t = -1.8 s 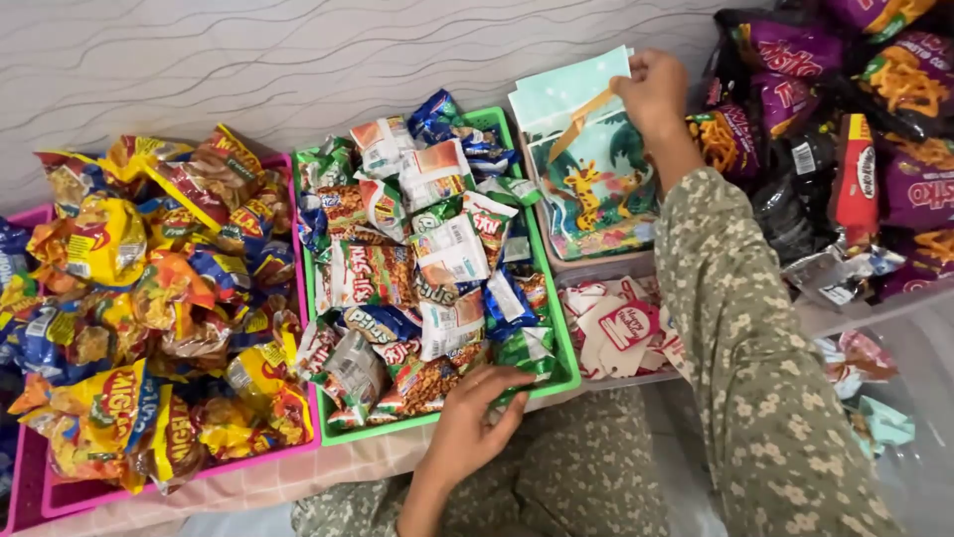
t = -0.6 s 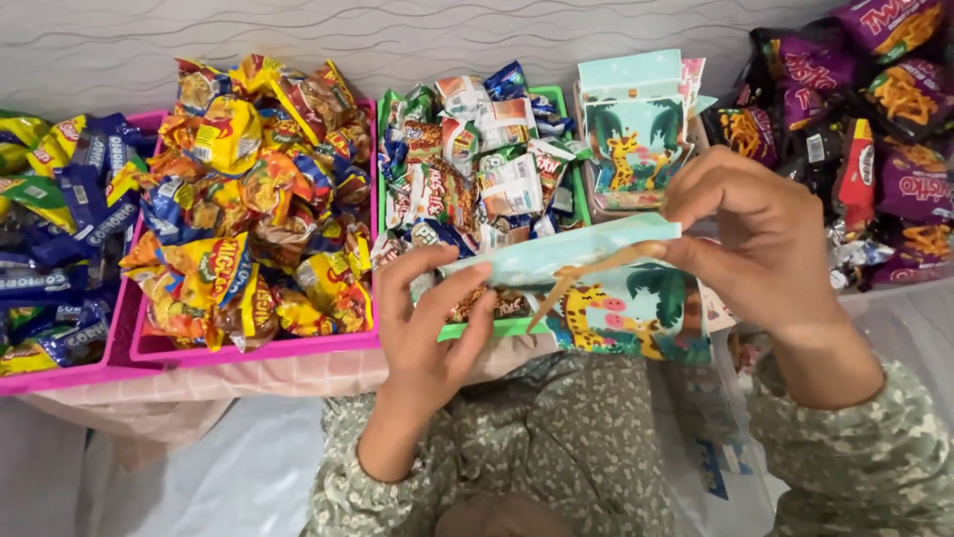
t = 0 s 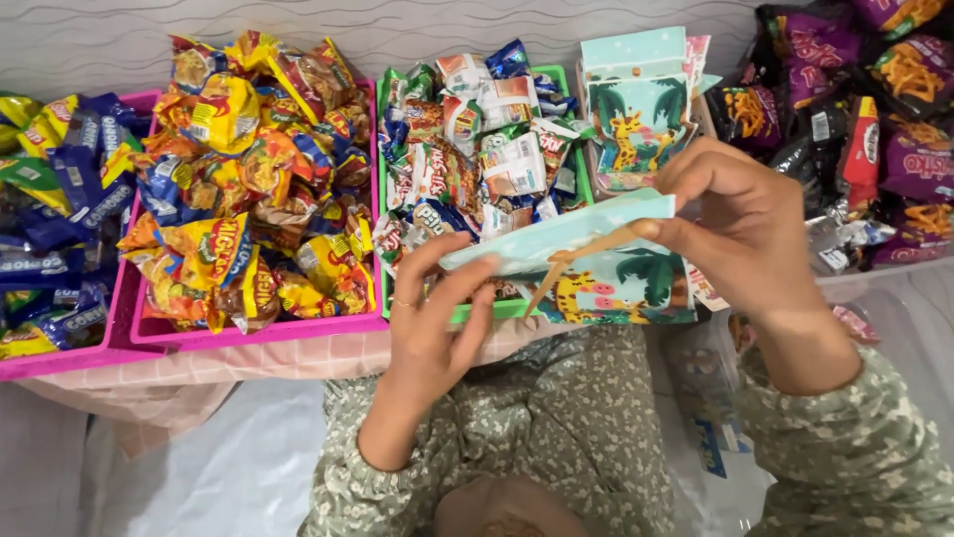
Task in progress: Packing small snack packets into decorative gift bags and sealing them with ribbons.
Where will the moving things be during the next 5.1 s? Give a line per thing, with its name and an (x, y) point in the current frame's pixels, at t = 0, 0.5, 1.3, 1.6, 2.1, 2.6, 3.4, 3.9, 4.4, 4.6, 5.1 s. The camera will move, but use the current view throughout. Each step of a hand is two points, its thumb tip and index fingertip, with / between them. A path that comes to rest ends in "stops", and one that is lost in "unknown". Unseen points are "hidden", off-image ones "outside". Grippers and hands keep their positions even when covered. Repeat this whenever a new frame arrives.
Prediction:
mint giraffe-print gift bag with ribbon: (589, 261) (599, 262) (600, 239) (600, 242) (593, 238) (565, 260) (470, 215) (501, 185) (488, 202) (521, 165) (501, 168)
purple Twistko snack packet: (915, 169) (915, 169) (946, 177) outside outside (627, 181) (576, 231) (587, 232) (586, 235) (594, 225) (592, 211)
left hand: (491, 288)/(490, 257) (488, 275)/(510, 279) (531, 222)/(560, 185) (535, 224)/(564, 189) (534, 225)/(560, 190) (522, 227)/(533, 193) (531, 233)/(565, 194) (545, 243)/(544, 226) (554, 254)/(546, 241) (532, 259)/(523, 233) (572, 264)/(567, 284)
right hand: (641, 230)/(667, 218) (636, 246)/(653, 238) outside outside outside (651, 209)/(669, 157) (599, 260)/(561, 188) (601, 259)/(591, 203) (600, 259)/(585, 199) (588, 251)/(606, 183) (567, 220)/(606, 176)

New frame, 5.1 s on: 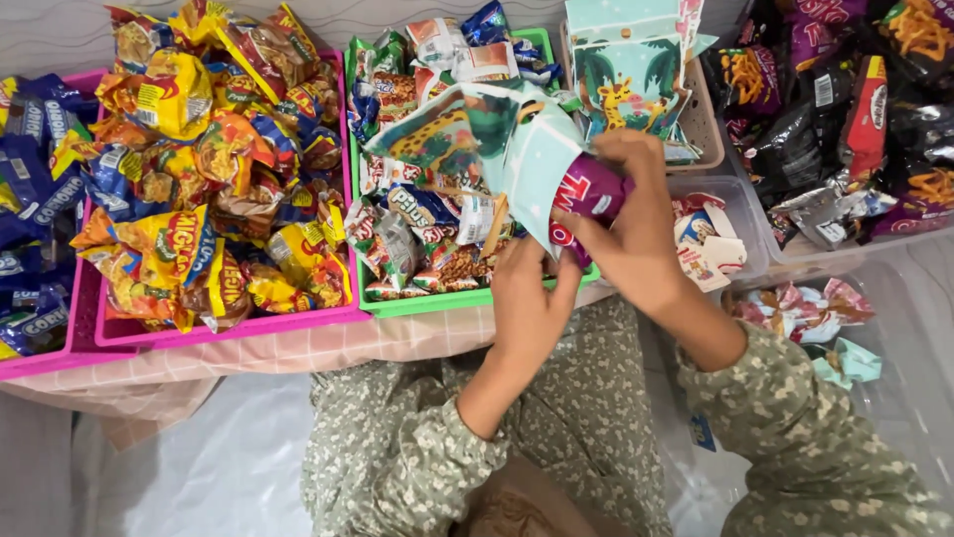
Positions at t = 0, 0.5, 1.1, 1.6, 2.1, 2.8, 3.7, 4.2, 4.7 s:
mint giraffe-print gift bag with ribbon: (484, 149) (521, 190) (555, 227) (513, 128) (511, 200) (522, 229) (499, 199) (499, 261) (482, 243)
purple Twistko snack packet: (586, 197) (585, 194) hidden hidden hidden hidden (483, 207) (488, 264) hidden
red, white and green peanut snack packet: hidden hidden hidden hidden hidden hidden (519, 266) (611, 118) (486, 256)
left hand: (566, 253)/(560, 275) (556, 206)/(526, 154) (548, 190)/(552, 189) (547, 244)/(520, 208) (596, 291)/(590, 296) (462, 190)/(473, 168) (409, 174)/(439, 122) (439, 242)/(468, 207) (434, 240)/(464, 197)
right hand: (558, 205)/(601, 155) (615, 231)/(607, 130) (563, 221)/(553, 202) (559, 201)/(588, 153) (565, 224)/(564, 187) (547, 186)/(552, 184) (575, 255)/(560, 230) (614, 165)/(619, 121) (539, 319)/(509, 292)

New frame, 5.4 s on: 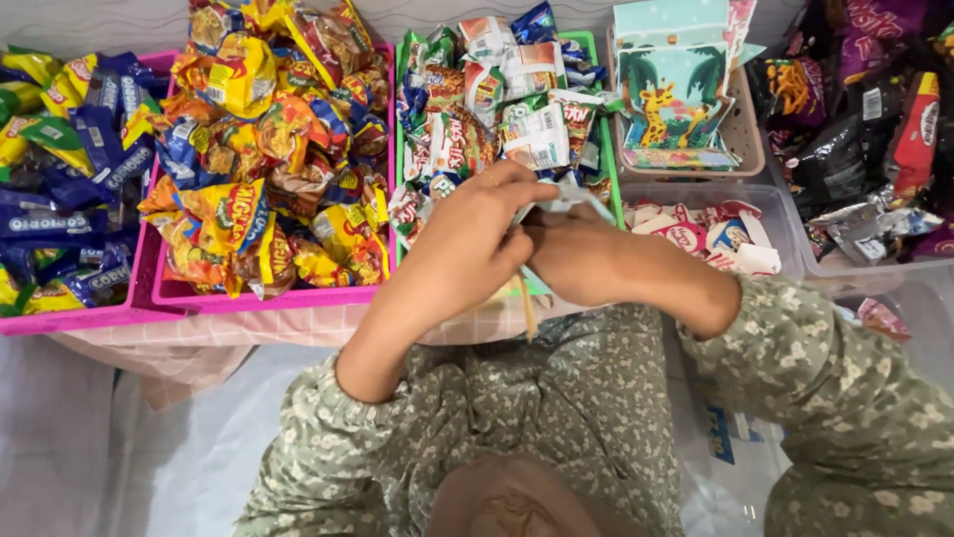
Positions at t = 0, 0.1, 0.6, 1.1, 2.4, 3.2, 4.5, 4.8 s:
mint giraffe-print gift bag with ribbon: (552, 224) (564, 217) (475, 250) (173, 211) (232, 252) (216, 212) outside outside
purple Twistko snack packet: hidden hidden hidden (179, 215) (207, 239) hidden hidden hidden
orange and yellow Migelas packet: hidden hidden hidden hidden (317, 117) (207, 233) outside outside
left hand: (518, 239)/(547, 195) (520, 237)/(550, 192) (416, 221)/(447, 163) (111, 213)/(109, 146) (176, 269)/(188, 205) (175, 258)/(169, 196) outside outside
right hand: (541, 267)/(534, 262) (532, 255)/(539, 261) (504, 219)/(485, 221) (251, 187)/(222, 185) (339, 176)/(310, 31) (246, 234)/(191, 208) (37, 275)/(22, 273) (67, 301)/(104, 290)

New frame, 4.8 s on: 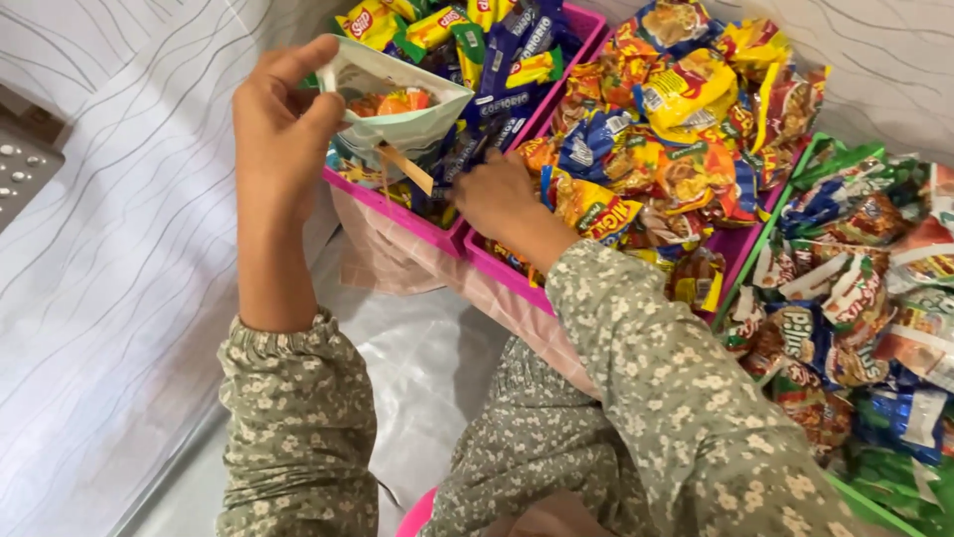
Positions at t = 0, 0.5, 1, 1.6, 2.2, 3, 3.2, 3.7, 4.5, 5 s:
mint giraffe-print gift bag with ribbon: (391, 112) (404, 140) (397, 137) (407, 137) (418, 129) outside outside outside outside outside
orange and yellow Migelas packet: (391, 103) (398, 132) (383, 137) (396, 134) (411, 131) outside outside outside outside hidden
dark blue Goriorio cookie packet: (452, 186) (484, 25) (419, 150) hidden hidden hidden hidden hidden hidden hidden
left hand: (334, 105)/(335, 45) (351, 137)/(362, 78) (367, 157)/(377, 95) (393, 160)/(408, 94) (385, 151)/(395, 82) (938, 444)/outside outside outside outside outside
right hand: (452, 194)/(472, 199) (505, 55)/(510, 18) (437, 179)/(449, 165) (430, 173)/(424, 164) (427, 145)/(453, 167) outside outside outside outside outside

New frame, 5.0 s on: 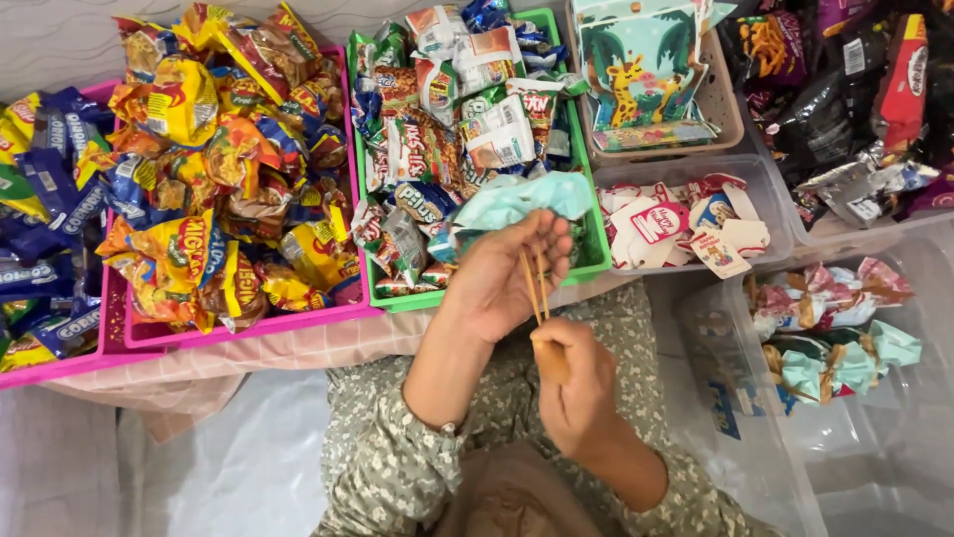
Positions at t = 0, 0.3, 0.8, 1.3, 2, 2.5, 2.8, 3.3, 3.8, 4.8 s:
mint giraffe-print gift bag with ribbon: (522, 209) (512, 211) (483, 193) (468, 200) (462, 223) (454, 233) (464, 236) (461, 228) (470, 230) (510, 213)
white and pink gift tag: (656, 225) (656, 225) (656, 225) (650, 236) (677, 250) (523, 305) (526, 306) (504, 310) (523, 296) hidden
left hand: (535, 214)/(553, 218) (499, 228)/(527, 209) (497, 216)/(520, 200) (478, 231)/(509, 212) (482, 267)/(499, 246) (492, 284)/(494, 261) (497, 283)/(499, 274) (488, 281)/(491, 262) (491, 280)/(495, 268) (463, 268)/(477, 239)
right hand: (542, 352)/(539, 333) (591, 308)/(578, 301) (641, 271)/(646, 232) (681, 225)/(677, 219) (656, 245)/(642, 221) (515, 286)/(512, 265) (488, 297)/(487, 274) (513, 268)/(516, 245) (497, 280)/(500, 242) (564, 321)/(555, 262)

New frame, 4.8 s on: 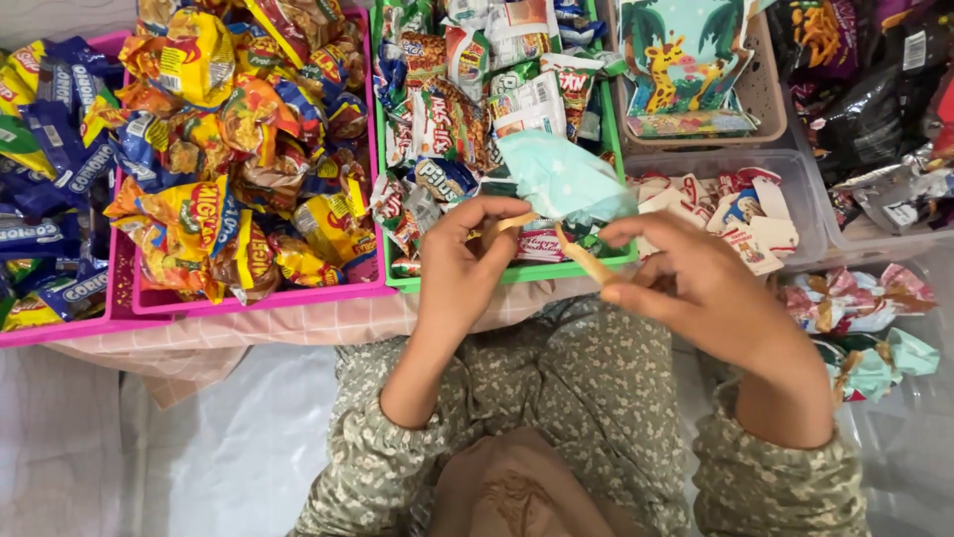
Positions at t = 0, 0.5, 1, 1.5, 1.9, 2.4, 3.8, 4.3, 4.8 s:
mint giraffe-print gift bag with ribbon: (563, 186) (576, 182) (575, 149) (612, 151) (601, 171) (545, 167) (562, 163) (540, 158) (553, 162)
left hand: (509, 241)/(526, 212) (520, 231)/(533, 212) (531, 226)/(545, 214) (651, 215)/(670, 197) (650, 166)/(664, 155) (543, 169)/(541, 165) (582, 209)/(562, 212) (532, 210)/(544, 199) (566, 218)/(571, 213)
right hand: (612, 303)/(607, 241) (529, 273)/(536, 249) (535, 247)/(542, 244) (641, 231)/(654, 215) (749, 217)/(740, 211) (591, 187)/(596, 166) (596, 197)/(591, 182) (601, 258)/(583, 245) (611, 240)/(610, 224)

